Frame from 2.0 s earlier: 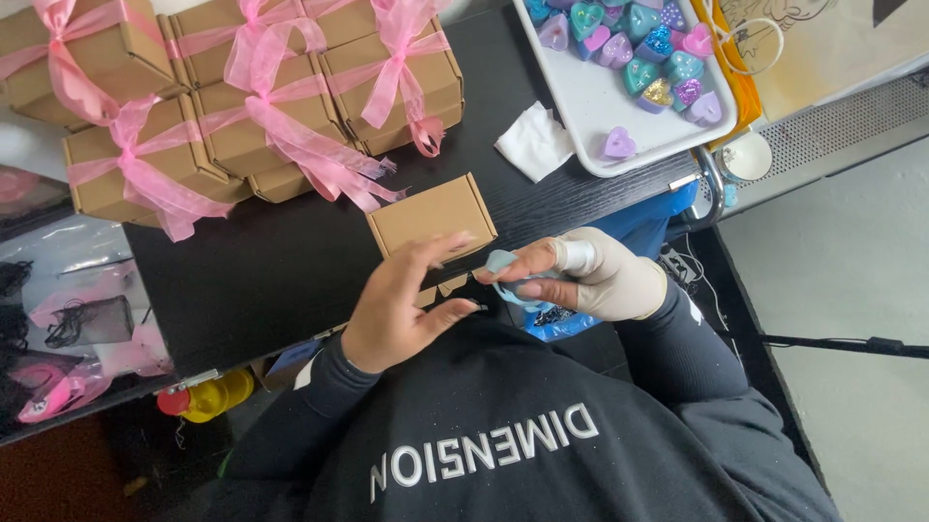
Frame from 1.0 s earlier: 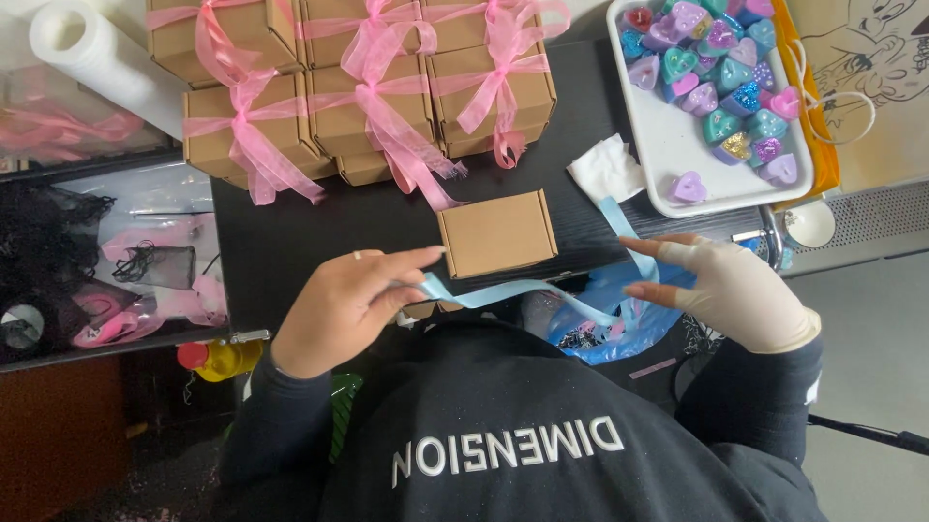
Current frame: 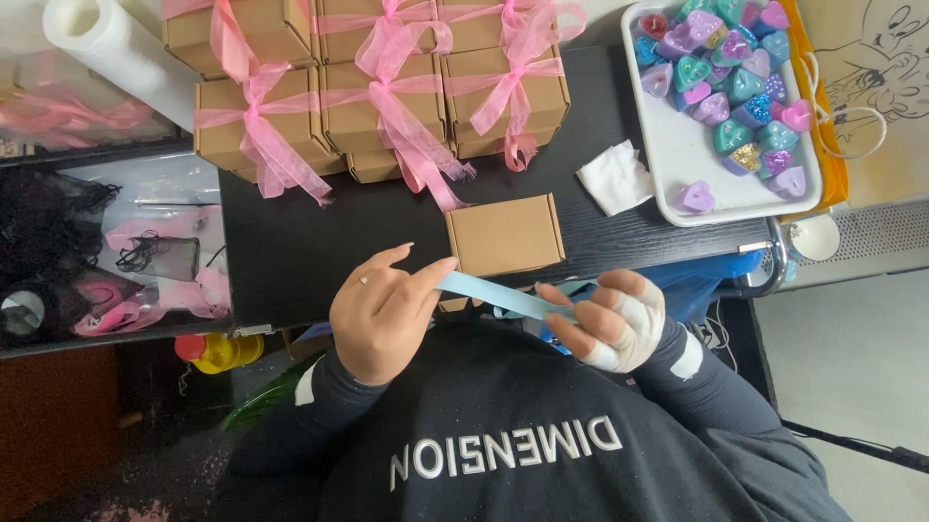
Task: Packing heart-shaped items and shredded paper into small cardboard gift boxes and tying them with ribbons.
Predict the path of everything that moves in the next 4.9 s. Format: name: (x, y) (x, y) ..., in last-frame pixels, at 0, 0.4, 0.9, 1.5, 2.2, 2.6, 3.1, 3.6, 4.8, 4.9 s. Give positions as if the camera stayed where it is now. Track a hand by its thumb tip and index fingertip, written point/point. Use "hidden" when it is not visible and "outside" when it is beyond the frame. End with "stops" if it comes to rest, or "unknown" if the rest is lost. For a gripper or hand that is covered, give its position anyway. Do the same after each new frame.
small brown cardboard box: (505, 236) (505, 236) (505, 236) (505, 236) (505, 236) (521, 218) (503, 231) (493, 269) (470, 239) (470, 240)
light blue satin ribbon: (502, 297) (479, 296) (506, 292) (513, 277) (472, 287) (440, 287) (487, 295) hidden (419, 257) (417, 254)
left hand: (446, 278)/(447, 260) (478, 276)/(451, 299) (485, 312)/(482, 292) (443, 287)/(447, 238) (412, 291)/(406, 277) (439, 295)/(458, 276) (469, 262)/(479, 260) (468, 267)/(481, 252) (400, 237)/(375, 209) (399, 239)/(377, 191)
right hand: (547, 294)/(550, 312) (527, 314)/(539, 294) (521, 295)/(527, 256) (570, 283)/(576, 252) (541, 248)/(540, 178) (547, 269)/(554, 185) (502, 291)/(576, 238) (546, 233)/(497, 215) (494, 254)/(497, 207) (498, 255)/(498, 217)

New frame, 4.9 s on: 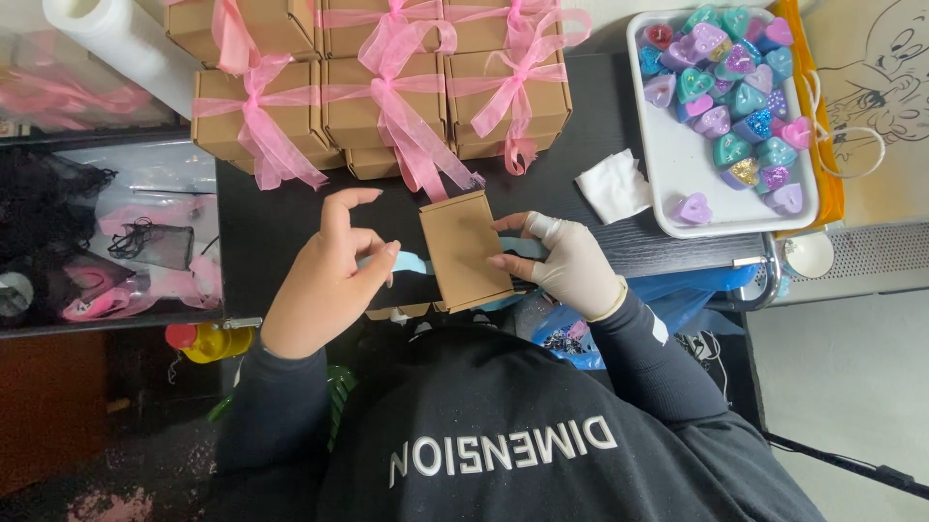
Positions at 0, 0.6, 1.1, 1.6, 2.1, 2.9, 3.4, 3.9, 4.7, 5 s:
small brown cardboard box: (466, 251) (474, 258) (472, 260) (470, 259) (475, 257) (470, 262) (472, 262) (502, 259) (512, 256) (511, 258)
light blue satin ribbon: (412, 264) (517, 267) (537, 230) (535, 233) (539, 242) (489, 272) (484, 275) (495, 264) (504, 263) (505, 266)
left hand: (395, 249)/(374, 199) (518, 285)/(496, 182) (494, 318)/(514, 231) (491, 320)/(509, 243) (508, 316)/(516, 233) (491, 263)/(503, 223) (489, 259)/(476, 202) (484, 263)/(483, 219) (487, 254)/(487, 217) (483, 254)/(489, 223)
right hand: (493, 267)/(496, 229) (514, 235)/(495, 235) (556, 196)/(537, 217) (570, 192)/(556, 196) (593, 269)/(581, 192) (507, 233)/(505, 207) (489, 236)/(483, 188) (507, 220)/(491, 196) (548, 264)/(565, 274) (546, 281)/(558, 300)

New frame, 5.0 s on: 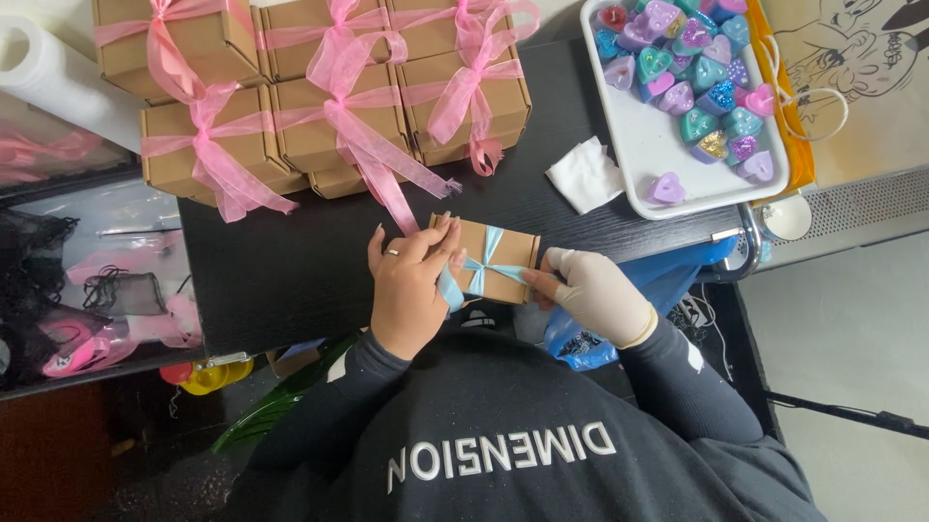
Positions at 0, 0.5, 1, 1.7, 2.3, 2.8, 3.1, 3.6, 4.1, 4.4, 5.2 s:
small brown cardboard box: (483, 260) (490, 276) (518, 280) (483, 268) (465, 303) (456, 309) (452, 283) (447, 266) (442, 269) (473, 288) (442, 256)
light blue satin ribbon: (482, 267) (490, 282) (528, 286) (495, 271) (470, 312) (459, 318) (458, 291) (450, 275) (444, 275) (466, 292) (446, 254)
left hand: (458, 258)/(461, 226) (451, 273)/(451, 250) (412, 307)/(423, 304) (375, 278)/(444, 281) (386, 304)/(433, 279) (384, 284)/(435, 281) (389, 273)/(427, 262) (435, 256)/(402, 226) (424, 255)/(409, 226) (449, 260)/(448, 235) (424, 238)/(405, 220)
right hand: (525, 277)/(539, 294) (533, 293)/(545, 313) (578, 279)/(611, 297) (549, 262)/(589, 280) (546, 308)/(550, 310) (526, 326)/(502, 309) (524, 282)/(546, 293) (520, 269)/(546, 281) (521, 306)/(557, 302) (531, 325)/(482, 276) (502, 261)/(532, 265)

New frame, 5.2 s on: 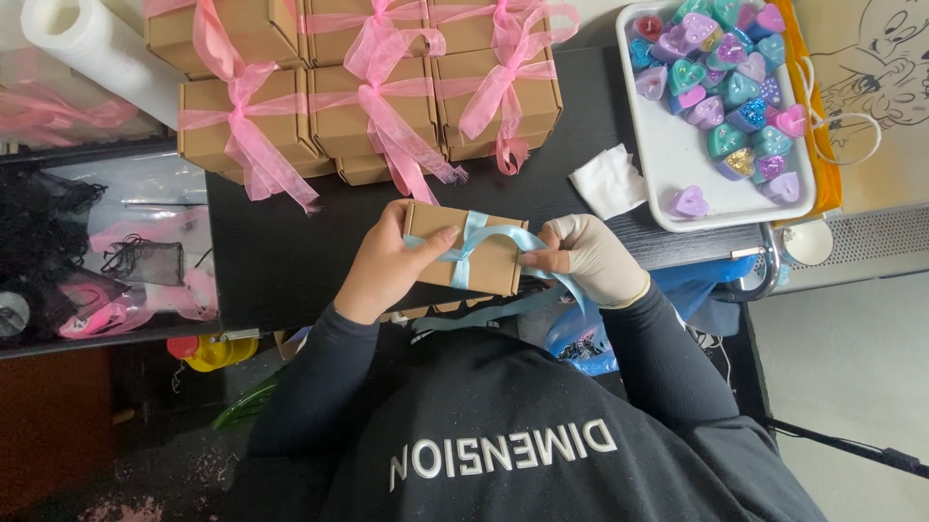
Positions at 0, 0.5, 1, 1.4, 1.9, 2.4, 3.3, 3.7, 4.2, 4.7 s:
small brown cardboard box: (464, 251) (468, 247) (468, 251) (467, 246) (466, 245) (466, 245) (479, 251) (480, 255) (491, 249) (489, 248)
light blue satin ribbon: (469, 249) (473, 248) (472, 248) (476, 240) (451, 228) (451, 233) (479, 242) stops
left hand: (449, 232)/(430, 212) (455, 238)/(412, 208) (445, 230)/(407, 199) (501, 309)/(502, 275) (364, 186)/(359, 155) (346, 193)/(334, 209) (482, 253)/(469, 241) (494, 251)/(484, 211) stops
right hand: (525, 261)/(555, 268) (512, 252)/(546, 265) (519, 246)/(532, 267) (523, 243)/(529, 263) (523, 240)/(522, 262) (523, 246)/(515, 266) (530, 250)/(547, 266) (521, 254)/(548, 268) (498, 293)/(512, 269) (487, 282)/(504, 267)

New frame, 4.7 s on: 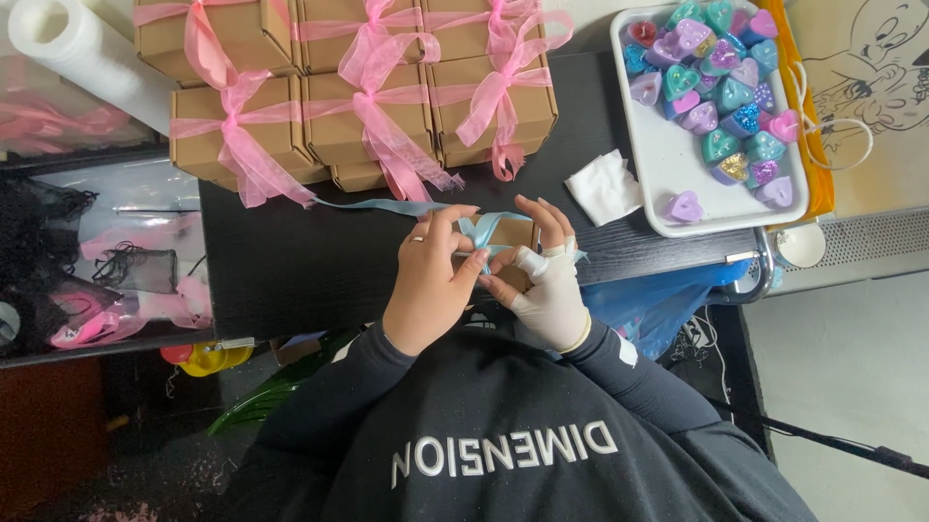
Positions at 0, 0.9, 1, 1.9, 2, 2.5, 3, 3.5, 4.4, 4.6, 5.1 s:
small brown cardboard box: (485, 251) (455, 229) (456, 228) (478, 268) (479, 267) (481, 266) (486, 260) stops
light blue satin ribbon: (478, 239) (469, 239) (473, 257) (473, 272) (474, 270) (476, 269) (478, 261) (473, 259) stops
left hand: (484, 250)/(473, 211) (455, 229)/(457, 198) (452, 231)/(460, 200) (493, 321)/(517, 232) (500, 310)/(483, 225) (455, 295)/(435, 309) (432, 272)/(413, 284) (454, 289)/(431, 296) (433, 278)/(426, 265) (437, 285)/(429, 279) (436, 286)/(420, 282)
right hand: (483, 285)/(500, 270) (590, 361)/(593, 345) (664, 373)/(667, 356) (496, 273)/(512, 234) (496, 274)/(507, 241) (504, 259)/(503, 247) (517, 267)/(483, 256) (508, 272)/(478, 259) (503, 271)/(478, 258) stops

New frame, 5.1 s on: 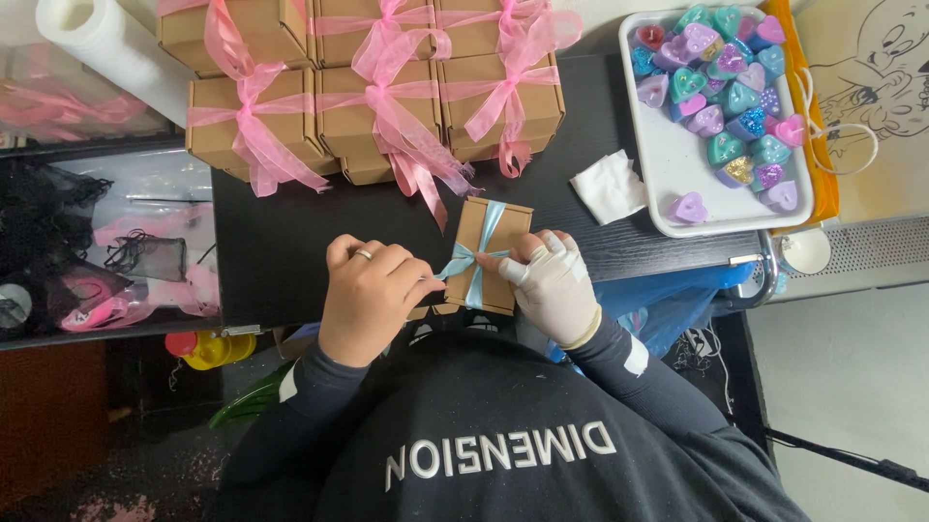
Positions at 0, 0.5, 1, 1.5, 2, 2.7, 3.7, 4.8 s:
left hand: (442, 285)/(426, 281) (423, 318)/(413, 312) (446, 298)/(433, 291) (426, 349)/(408, 343) (399, 307)/(404, 290) (409, 285)/(399, 293) (425, 286)/(413, 294) (447, 327)/(432, 322)
right hand: (508, 267)/(481, 255) (503, 265)/(481, 254) (505, 268)/(482, 257) (504, 267)/(477, 256) (506, 268)/(476, 257) (506, 271)/(471, 258) (502, 275)/(462, 248) (494, 277)/(469, 264)

